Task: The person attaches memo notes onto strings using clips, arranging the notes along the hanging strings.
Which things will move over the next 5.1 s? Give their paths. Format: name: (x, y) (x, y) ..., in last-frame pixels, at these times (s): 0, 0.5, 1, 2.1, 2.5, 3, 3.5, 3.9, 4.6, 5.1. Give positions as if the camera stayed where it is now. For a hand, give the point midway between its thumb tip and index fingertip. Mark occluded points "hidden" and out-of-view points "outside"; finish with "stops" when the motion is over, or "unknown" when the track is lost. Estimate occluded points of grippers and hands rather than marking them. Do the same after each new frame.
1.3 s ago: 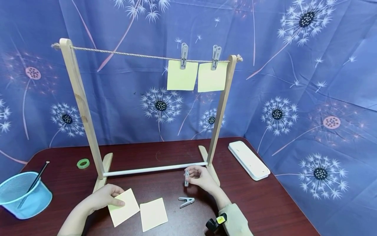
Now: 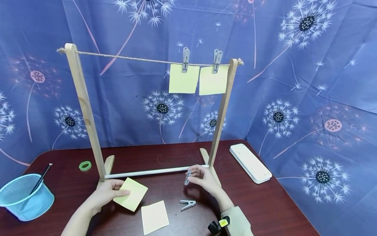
yellow memo note: (131, 195) (132, 189) (131, 177) (135, 134) (140, 118) (143, 102) (145, 90) (147, 83) (149, 79) (151, 79)
gray clothespin clip: (188, 178) (188, 176) (185, 171) (182, 146) (182, 127) (177, 98) (164, 61) (158, 45) (153, 43) (151, 46)
left hand: (134, 191) (133, 184) (131, 175) (134, 131) (138, 115) (143, 99) (143, 86) (146, 79) (148, 75) (151, 75)
right hand: (190, 175) (190, 174) (188, 168) (185, 142) (184, 125) (180, 96) (165, 57) (158, 40) (153, 36) (151, 37)

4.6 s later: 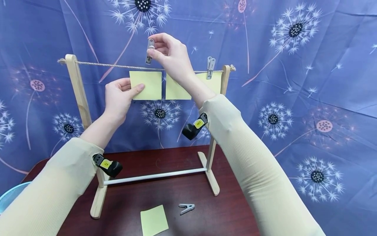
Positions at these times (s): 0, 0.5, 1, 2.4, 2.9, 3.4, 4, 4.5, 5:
gray clothespin clip: (150, 51) (147, 55) (148, 59) (149, 61) (149, 65) stops
right hand: (150, 45) (147, 46) (148, 50) (149, 52) (148, 57) (147, 58) (148, 58) (147, 55) (149, 49)

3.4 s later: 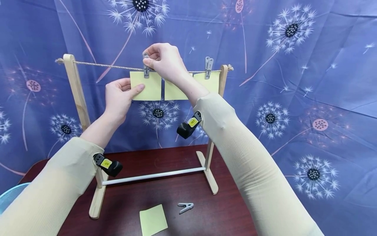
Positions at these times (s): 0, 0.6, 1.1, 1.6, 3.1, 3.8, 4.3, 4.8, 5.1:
left hand: (145, 82) (145, 81) (145, 82) (145, 86) (160, 158) (159, 193) (155, 198) (148, 206) (146, 209)
right hand: (145, 58) (146, 58) (145, 55) (147, 49) (174, 144) (177, 174) (179, 184) (180, 192) (181, 200)

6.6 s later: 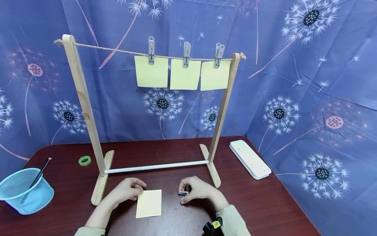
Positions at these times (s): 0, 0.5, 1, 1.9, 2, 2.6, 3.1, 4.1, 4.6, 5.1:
yellow memo note: (149, 203) (148, 201) (149, 201) (150, 195) (151, 195) (151, 195) (150, 193) (149, 182) (142, 172) (131, 156)
gray clothespin clip: (184, 193) (183, 190) (182, 186) (180, 183) (180, 183) (180, 182) (180, 182) (180, 178) (177, 172) (174, 159)
left hand: (145, 190) (147, 190) (145, 194) (146, 191) (146, 191) (148, 190) (148, 189) (146, 178) (137, 168) (126, 153)
right hand: (183, 199) (181, 194) (179, 190) (179, 184) (180, 184) (179, 184) (180, 183) (180, 179) (178, 173) (174, 160)

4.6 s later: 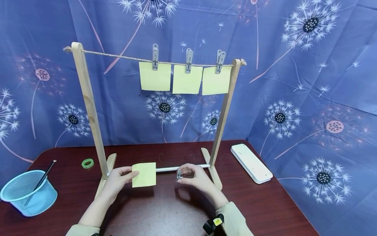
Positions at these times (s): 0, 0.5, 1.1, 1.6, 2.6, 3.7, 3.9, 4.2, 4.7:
yellow memo note: (144, 175) (134, 158) (127, 132) (126, 110) (119, 81) (118, 76) stops
gray clothespin clip: (179, 174) (175, 162) (168, 138) (157, 112) (128, 52) (110, 37) (110, 40) (112, 41) (112, 47)
left hand: (139, 171) (128, 155) (121, 128) (119, 103) (110, 72) (108, 67) (108, 67) (110, 63) (109, 64)
right hand: (180, 176) (176, 163) (169, 138) (157, 112) (128, 50) (109, 30) (110, 33) (111, 33) (111, 39)

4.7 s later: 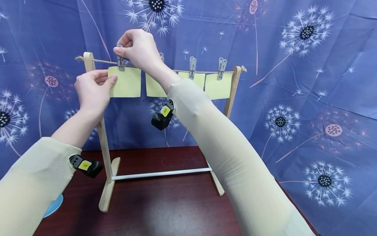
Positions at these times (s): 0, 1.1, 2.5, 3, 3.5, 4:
left hand: (117, 73) (117, 74) (119, 74) (121, 79) (125, 93) (130, 112)
right hand: (119, 50) (120, 52) (118, 43) (129, 49) (155, 75) (174, 105)

